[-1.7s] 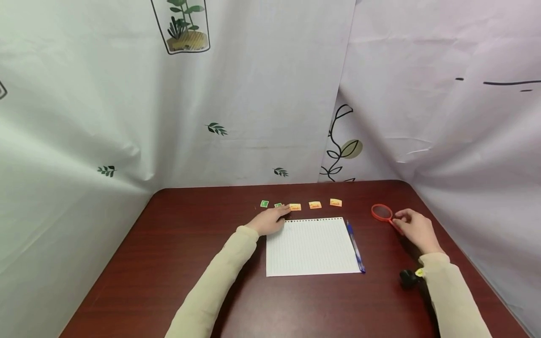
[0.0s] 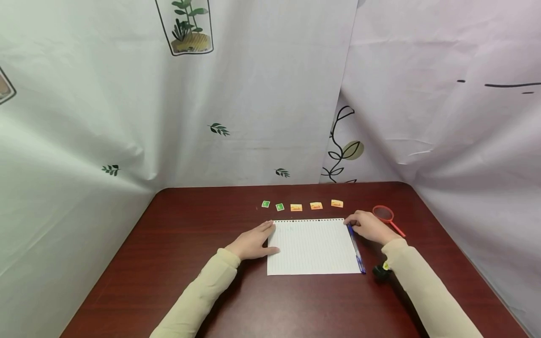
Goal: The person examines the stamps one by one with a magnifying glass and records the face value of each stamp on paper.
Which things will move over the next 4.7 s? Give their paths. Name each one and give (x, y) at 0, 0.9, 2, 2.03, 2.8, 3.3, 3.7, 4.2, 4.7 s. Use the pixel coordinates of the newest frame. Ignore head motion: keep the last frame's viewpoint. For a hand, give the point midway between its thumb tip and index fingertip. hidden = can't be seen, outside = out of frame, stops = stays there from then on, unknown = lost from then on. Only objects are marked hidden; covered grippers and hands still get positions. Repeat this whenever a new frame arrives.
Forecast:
blue ballpoint pen: (356, 248) (327, 232) (322, 214) (322, 212) (349, 205) (351, 213) (340, 214) (323, 217) (320, 219)
right hand: (347, 228) (346, 231) (339, 229) (338, 228) (331, 219) (326, 222) (316, 222) (303, 225) (300, 227)

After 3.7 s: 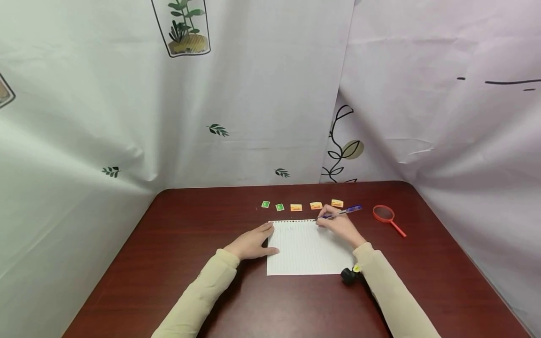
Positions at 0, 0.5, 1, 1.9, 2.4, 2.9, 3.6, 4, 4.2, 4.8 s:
blue ballpoint pen: (340, 214) (323, 217) (319, 219) (320, 219) (322, 218) stops
right hand: (316, 222) (303, 226) (299, 227) (301, 229) stops

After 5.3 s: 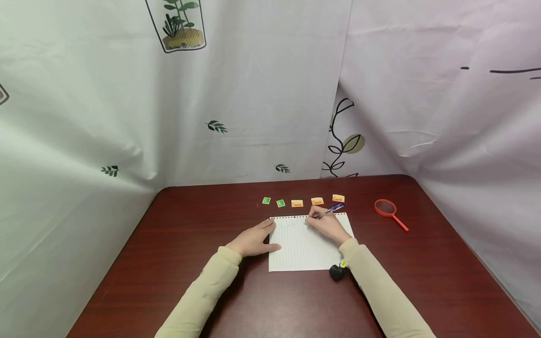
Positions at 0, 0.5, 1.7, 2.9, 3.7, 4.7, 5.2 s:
blue ballpoint pen: (325, 213) (331, 211) (327, 213) (328, 211) (331, 210) (346, 216) (361, 222)
right hand: (305, 223) (310, 220) (309, 221) (310, 222) (311, 219) (322, 213) (343, 217)

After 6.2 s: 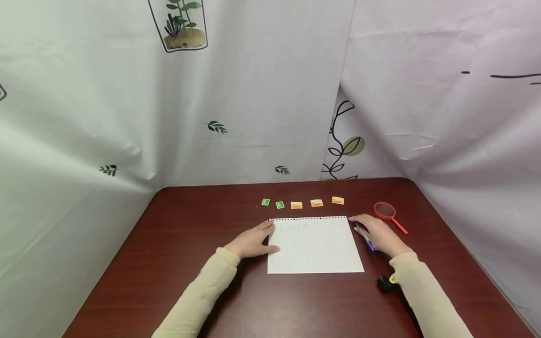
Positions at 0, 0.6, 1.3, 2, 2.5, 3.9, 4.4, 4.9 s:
right hand: (352, 226) (355, 226) (356, 227) (358, 225) (389, 216) (396, 226) stops

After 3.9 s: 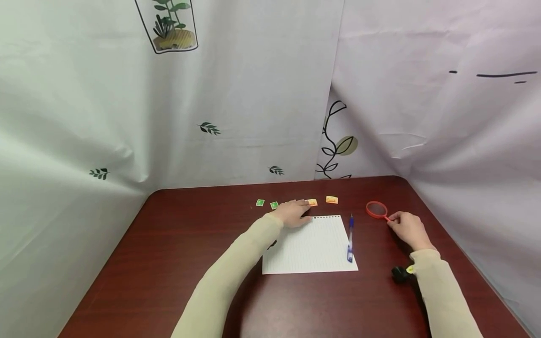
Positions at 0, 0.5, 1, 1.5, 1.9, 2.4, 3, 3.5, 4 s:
red magnifying glass: (381, 213) (381, 213) (381, 212) (365, 199) (340, 194) (323, 200) (320, 205) stops
right hand: (390, 224) (390, 224) (389, 223) (373, 209) (346, 203) (330, 209) stops

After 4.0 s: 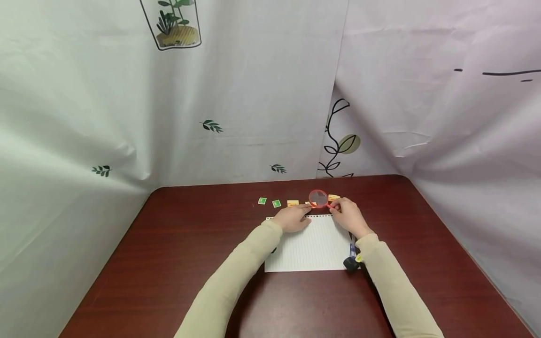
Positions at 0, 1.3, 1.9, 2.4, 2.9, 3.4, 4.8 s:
red magnifying glass: (322, 202) (347, 198) (373, 210) (381, 214) (382, 215) (378, 212) (378, 212)
left hand: (309, 216) (310, 216) (309, 215) (308, 213) (288, 207) (267, 214) (268, 232)
right hand: (330, 211) (354, 208) (380, 220) (389, 225) (387, 217) (370, 214) (350, 221)

